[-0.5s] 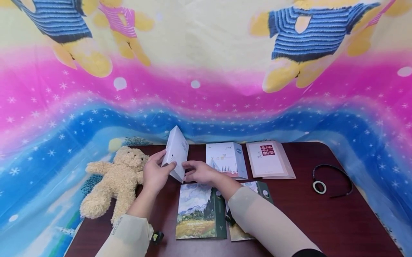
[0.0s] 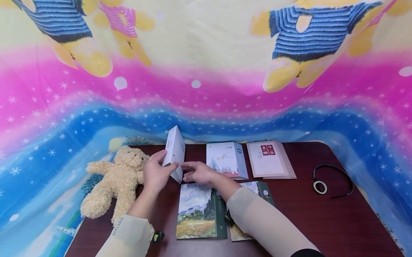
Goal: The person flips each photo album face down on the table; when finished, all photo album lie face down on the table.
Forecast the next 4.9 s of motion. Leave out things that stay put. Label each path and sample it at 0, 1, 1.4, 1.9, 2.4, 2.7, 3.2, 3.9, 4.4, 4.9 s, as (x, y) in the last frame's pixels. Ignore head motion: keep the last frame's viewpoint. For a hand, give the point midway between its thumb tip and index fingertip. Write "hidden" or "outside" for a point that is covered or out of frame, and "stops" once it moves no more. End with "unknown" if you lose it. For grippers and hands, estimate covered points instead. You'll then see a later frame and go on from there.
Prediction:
white photo album with small dark print: (175, 153) (178, 151) (182, 150) (190, 148) (194, 149) (194, 150) (191, 153) (186, 156) (183, 158) (183, 158)
left hand: (173, 157) (181, 157) (186, 157) (193, 157) (200, 159) (201, 160) (199, 162) (197, 165) stops
right hand: (183, 172) (190, 153) (190, 151) (198, 149) (205, 150) (207, 151) (207, 157) (203, 162) (201, 166) (200, 169)

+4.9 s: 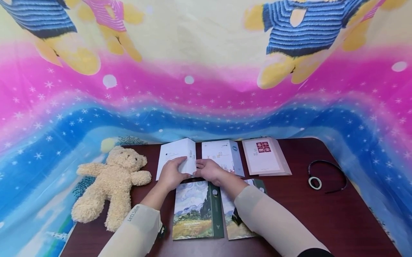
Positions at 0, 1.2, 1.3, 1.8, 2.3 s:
left hand: (190, 166) (191, 164) (191, 164) (185, 171) (185, 181)
right hand: (196, 168) (216, 166) (221, 166) (249, 169) (264, 178)

